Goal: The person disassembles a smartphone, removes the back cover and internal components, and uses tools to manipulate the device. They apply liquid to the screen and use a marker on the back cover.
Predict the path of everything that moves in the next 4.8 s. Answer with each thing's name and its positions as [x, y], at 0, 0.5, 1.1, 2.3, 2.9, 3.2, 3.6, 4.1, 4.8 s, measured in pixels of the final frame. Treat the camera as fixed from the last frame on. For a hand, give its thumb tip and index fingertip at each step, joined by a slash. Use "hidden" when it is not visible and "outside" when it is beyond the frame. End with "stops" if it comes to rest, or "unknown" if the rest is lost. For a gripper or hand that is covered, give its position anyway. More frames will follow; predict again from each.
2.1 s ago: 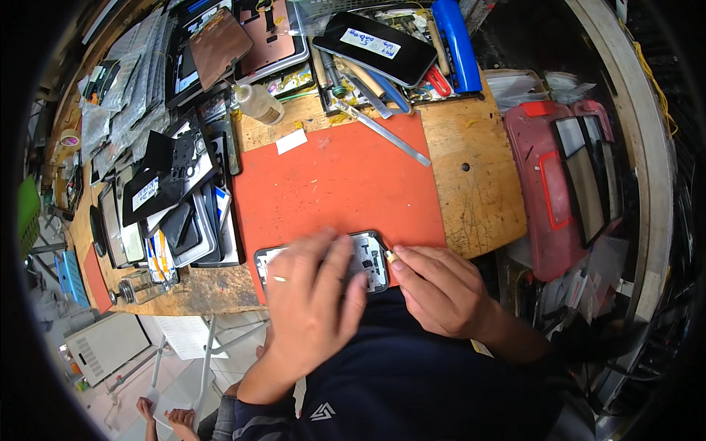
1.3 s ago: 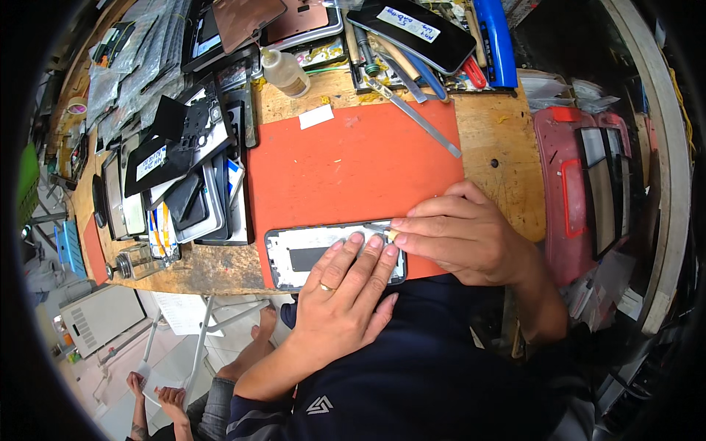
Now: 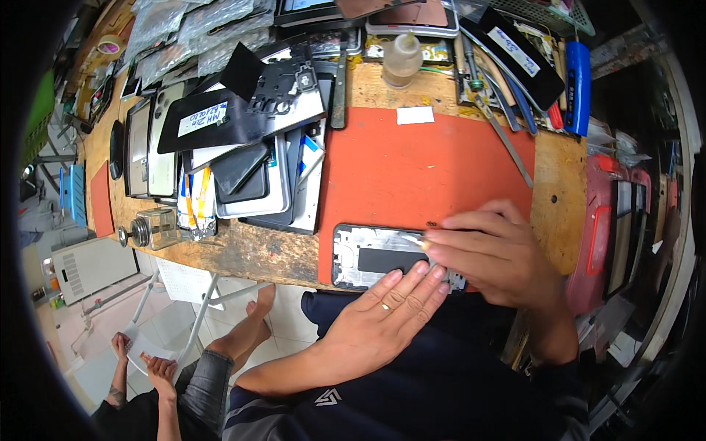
opened smartphone frame with silver interior: [395, 260] [400, 260] [388, 256] [400, 260] [420, 264] [420, 264] [420, 264] [392, 257] [392, 258]
wooden-handled scraper knife: [427, 245] [461, 248] [377, 237] [413, 203] [522, 258] [488, 291] [479, 265] [473, 248] [471, 249]
left hand: [409, 321]/[436, 286] [406, 322]/[437, 287] [405, 323]/[432, 290] [408, 327]/[429, 297] [375, 225]/[347, 221] [443, 232]/[437, 216] [349, 285]/[381, 261] [412, 296]/[434, 282] [422, 294]/[433, 286]
right hand: [461, 273]/[436, 249] [482, 273]/[464, 256] [427, 265]/[401, 248] [413, 216]/[387, 201] [511, 268]/[510, 243] [484, 304]/[480, 284] [483, 285]/[485, 265] [489, 273]/[483, 252] [488, 273]/[480, 254]

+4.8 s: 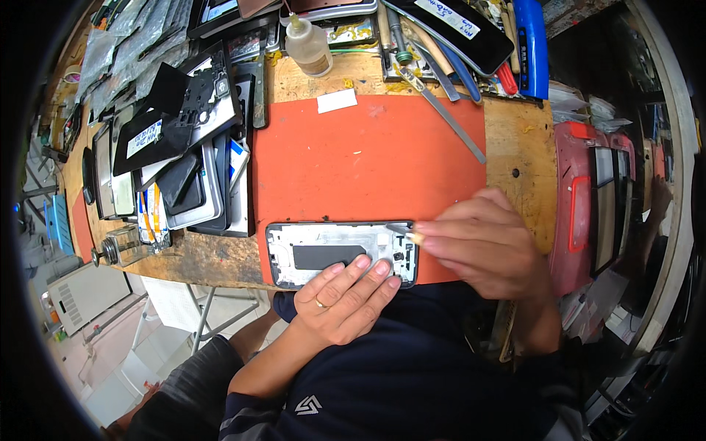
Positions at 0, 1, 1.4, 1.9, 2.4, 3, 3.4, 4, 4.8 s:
opened smartphone frame with silver interior: [342, 255] [343, 254] [343, 254] [345, 261] [356, 228] [352, 225] [352, 225] [355, 225] [357, 198]
wooden-handled scraper knife: [418, 238] [406, 251] [455, 218] [475, 215] [442, 268] [405, 236] [402, 232] [402, 233] [396, 267]
left hand: [380, 289]/[391, 280] [378, 297]/[392, 279] [318, 231]/[323, 220] [354, 308]/[377, 253] [296, 211]/[262, 158] [392, 293]/[398, 253] [388, 292]/[395, 254] [378, 296]/[388, 258] [279, 265]/[265, 231]
right hand: [442, 263]/[428, 244] [405, 266]/[394, 246] [477, 244]/[472, 223] [488, 248]/[485, 217] [459, 294]/[451, 270] [423, 267]/[414, 243] [419, 262]/[407, 238] [426, 265]/[408, 236] [424, 290]/[403, 271]

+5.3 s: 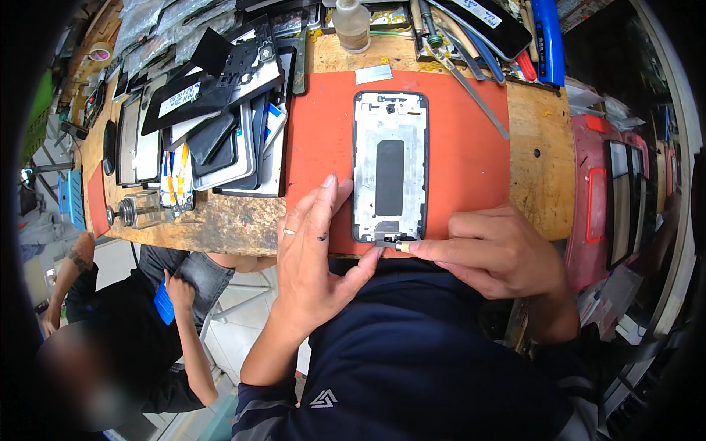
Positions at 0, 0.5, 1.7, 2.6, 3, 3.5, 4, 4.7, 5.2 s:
opened smartphone frame with silver interior: [390, 169] [391, 168] [390, 168] [388, 166] [429, 161] [437, 164] stops
wooden-handled scraper knife: [406, 247] [405, 246] [386, 246] [418, 289] [495, 203] [499, 236] [498, 238] [484, 235] [471, 225]
left hand: [370, 247]/[331, 172] [379, 250]/[329, 176] [381, 253]/[323, 177] [339, 277]/[315, 264] [464, 311]/[460, 285] [394, 212]/[402, 167] [373, 201]/[357, 124] [377, 205]/[342, 107] [379, 204]/[341, 117]
right hand: [446, 267]/[415, 249] [441, 265]/[413, 249] [431, 262]/[401, 249] [441, 293]/[418, 263] [498, 222]/[503, 190] [512, 251]/[510, 232] [515, 253]/[510, 235] [500, 257]/[493, 235] [495, 253]/[481, 221]

